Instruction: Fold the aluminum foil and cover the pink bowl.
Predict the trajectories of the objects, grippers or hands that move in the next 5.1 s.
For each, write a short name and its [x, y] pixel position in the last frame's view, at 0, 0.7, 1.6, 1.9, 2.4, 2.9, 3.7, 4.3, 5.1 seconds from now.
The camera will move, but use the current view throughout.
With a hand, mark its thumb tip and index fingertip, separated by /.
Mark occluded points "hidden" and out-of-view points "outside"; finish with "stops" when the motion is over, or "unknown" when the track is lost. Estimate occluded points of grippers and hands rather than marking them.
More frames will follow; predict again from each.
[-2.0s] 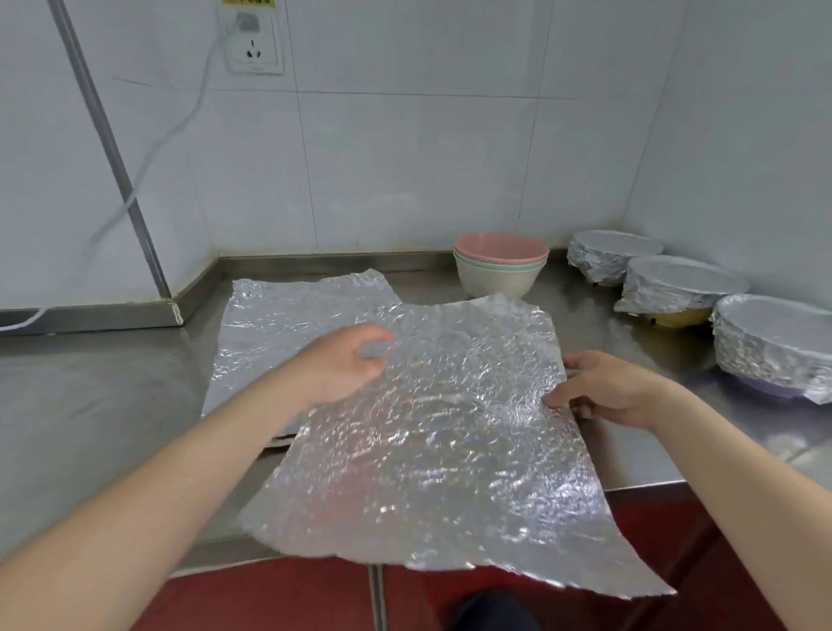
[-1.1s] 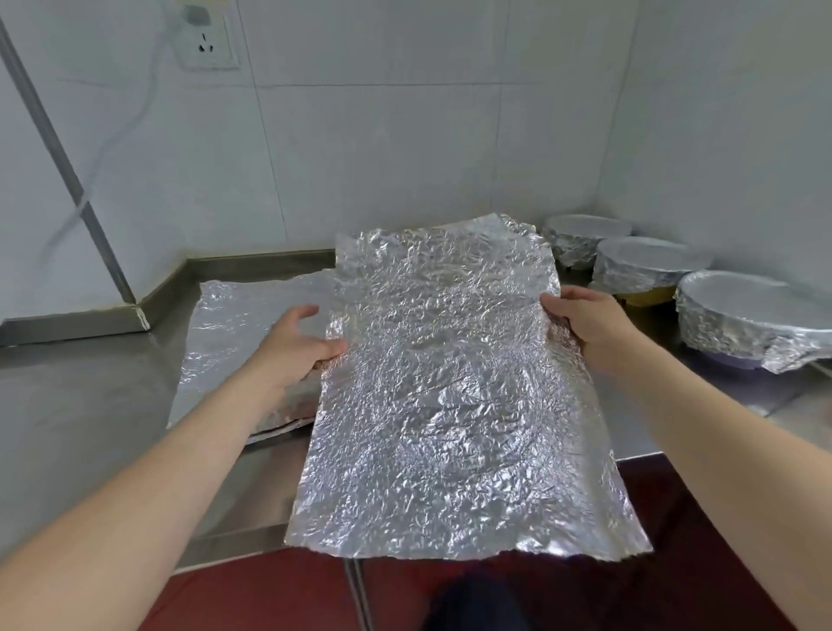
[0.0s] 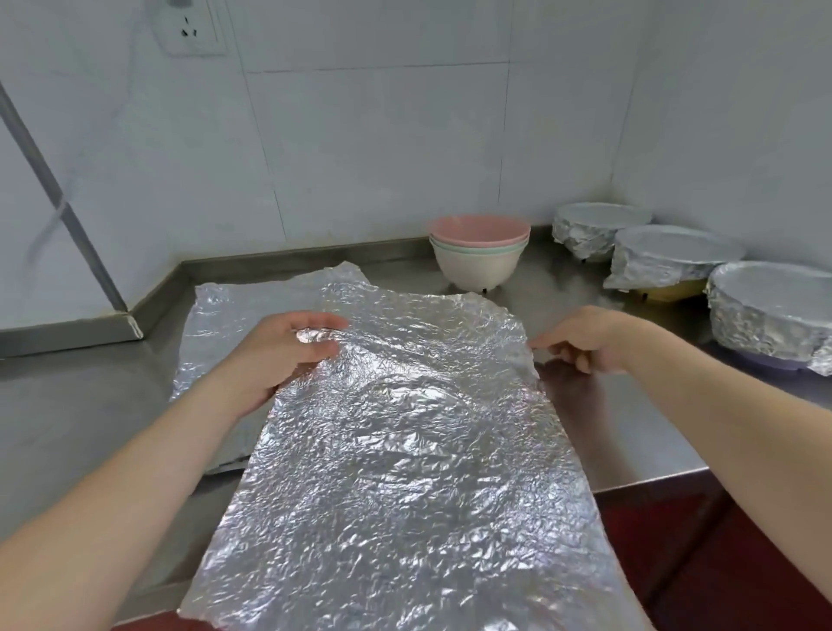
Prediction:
aluminum foil sheet: [413, 449] [339, 360] [310, 316] [308, 350] [328, 364] [340, 361] [345, 365] [348, 372] [345, 366]
left hand: [341, 350]/[347, 327] [226, 238]/[223, 213] [208, 390]/[197, 360] [214, 428]/[200, 421] [179, 415]/[205, 400] [206, 362]/[243, 325] [252, 399]/[216, 433] [247, 397]/[235, 364] [339, 397]/[335, 366]
right hand: [528, 350]/[543, 347] [461, 217]/[472, 205] [419, 356]/[417, 350] [413, 388]/[416, 381] [448, 413]/[440, 403] [463, 394]/[477, 390] [428, 357]/[449, 359] [451, 355]/[468, 365] [453, 360]/[457, 338]

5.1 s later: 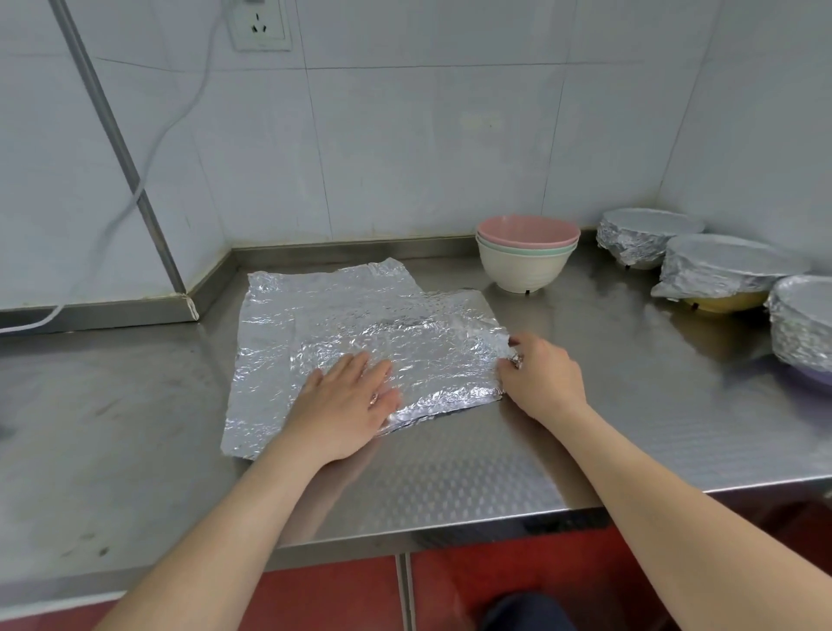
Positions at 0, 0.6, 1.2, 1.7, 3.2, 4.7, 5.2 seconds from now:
aluminum foil sheet: [400, 358] [408, 353] [406, 345] [408, 352] [404, 346] [442, 177] [650, 214]
left hand: [396, 387]/[389, 358] [416, 399]/[391, 351] [407, 398]/[392, 353] [410, 401]/[392, 360] [507, 401]/[485, 363] [413, 206]/[421, 207] [603, 217]/[638, 204]
right hand: [505, 359]/[509, 339] [490, 322]/[497, 325] [397, 405]/[418, 356] [481, 392]/[503, 347] [511, 342]/[500, 322] [476, 351]/[530, 245] [690, 282]/[674, 266]

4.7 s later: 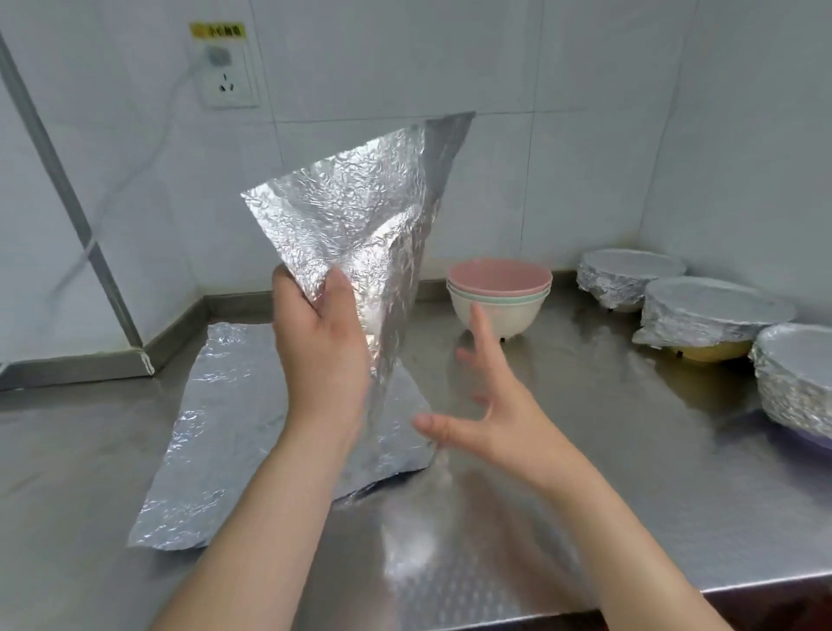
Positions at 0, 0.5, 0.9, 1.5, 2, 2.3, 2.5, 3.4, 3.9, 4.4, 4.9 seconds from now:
aluminum foil sheet: [364, 234] [605, 265] [646, 277] [694, 235] [737, 168] [566, 305] [553, 363] [538, 374] [550, 374] [581, 417] [573, 418]
pink bowl: [499, 277] [501, 270] [502, 264] [527, 252] [628, 363] [663, 475] outside stops
left hand: [335, 264]/[339, 267] [551, 269]/[584, 257] [507, 294]/[489, 307] [490, 284]/[486, 275] [524, 392]/[525, 391] [546, 422]/[541, 422] [444, 400]/[469, 397] [543, 487]/[561, 429] [489, 448]/[525, 446] [536, 488]/[564, 458] [516, 484]/[557, 444]
right hand: [409, 424]/[473, 300] [658, 334]/[638, 318] [701, 310]/[702, 331] [746, 310]/[735, 266] [798, 265]/[798, 195] [648, 374]/[631, 357] [615, 422]/[602, 402] [618, 417]/[607, 415] [637, 425]/[622, 427] [678, 499]/[624, 438] [686, 479]/[634, 436]

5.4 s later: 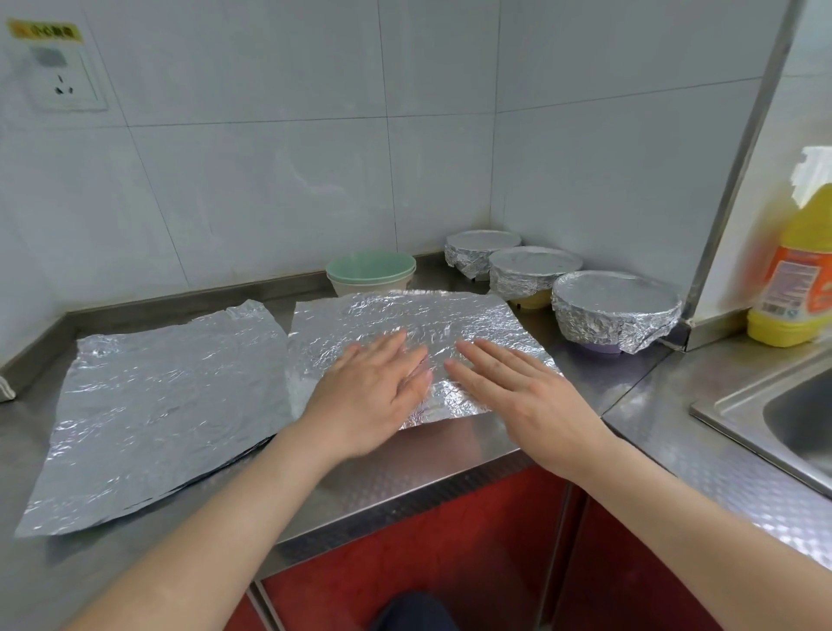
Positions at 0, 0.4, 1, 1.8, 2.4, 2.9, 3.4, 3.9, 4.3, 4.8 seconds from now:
aluminum foil sheet: [419, 349] [414, 344] [416, 353] [420, 352] [417, 352] [413, 348] [414, 342] [431, 354] [436, 352] [430, 347]
left hand: [434, 371]/[430, 340] [421, 385]/[431, 345] [423, 394]/[431, 375] [432, 390]/[431, 378] [415, 388]/[417, 374] [420, 389]/[423, 375] [421, 381]/[422, 380] [445, 384]/[453, 380] [445, 402]/[450, 395] [467, 405]/[464, 403]
right hand: [498, 392]/[453, 362] [498, 403]/[445, 368] [498, 344]/[523, 330] [503, 353]/[527, 320] [499, 357]/[520, 316] [438, 371]/[437, 368] [444, 389]/[441, 381] [493, 382]/[476, 373] [453, 406]/[448, 403] [481, 399]/[472, 394]

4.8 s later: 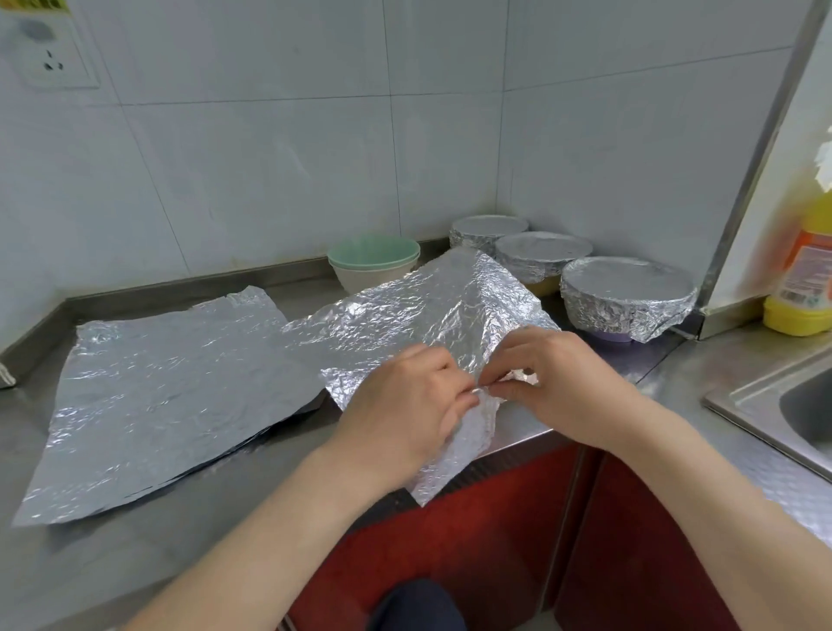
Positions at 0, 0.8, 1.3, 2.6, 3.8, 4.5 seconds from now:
aluminum foil sheet: [435, 336] [428, 339] [435, 342] [441, 359] [433, 348] [434, 348]
left hand: [474, 396]/[470, 393] [442, 389]/[436, 393] [440, 380]/[447, 376] [478, 405]/[477, 396] [460, 384]/[455, 384] [450, 396]/[435, 396]
right hand: [488, 389]/[479, 384] [473, 388]/[470, 388] [468, 388]/[463, 383] [477, 398]/[472, 391] [478, 390]/[480, 386] [467, 392]/[464, 395]

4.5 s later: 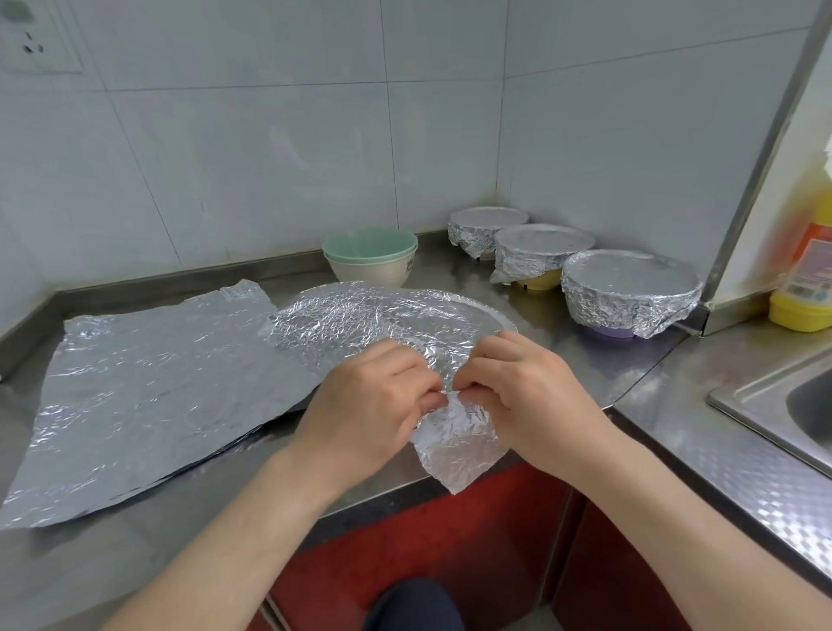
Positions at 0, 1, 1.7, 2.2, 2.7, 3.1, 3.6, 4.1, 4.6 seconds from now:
aluminum foil sheet: [429, 345] [431, 349] [435, 351] [449, 351] [450, 353] [459, 353] [452, 358] [463, 366] [457, 366]
left hand: [445, 395]/[430, 395] [435, 400]/[449, 383] [450, 382]/[437, 395] [448, 398]/[449, 384] [441, 389]/[441, 385] [489, 394]/[479, 394] [453, 404]/[450, 392] [477, 379]/[482, 378] [456, 401]/[452, 401]
right hand: [463, 391]/[460, 394] [455, 392]/[450, 381] [472, 385]/[473, 390] [465, 400]/[463, 389] [485, 385]/[486, 388] [508, 388]/[497, 366] [478, 396]/[474, 393] [516, 380]/[505, 363] [484, 403]/[480, 402]

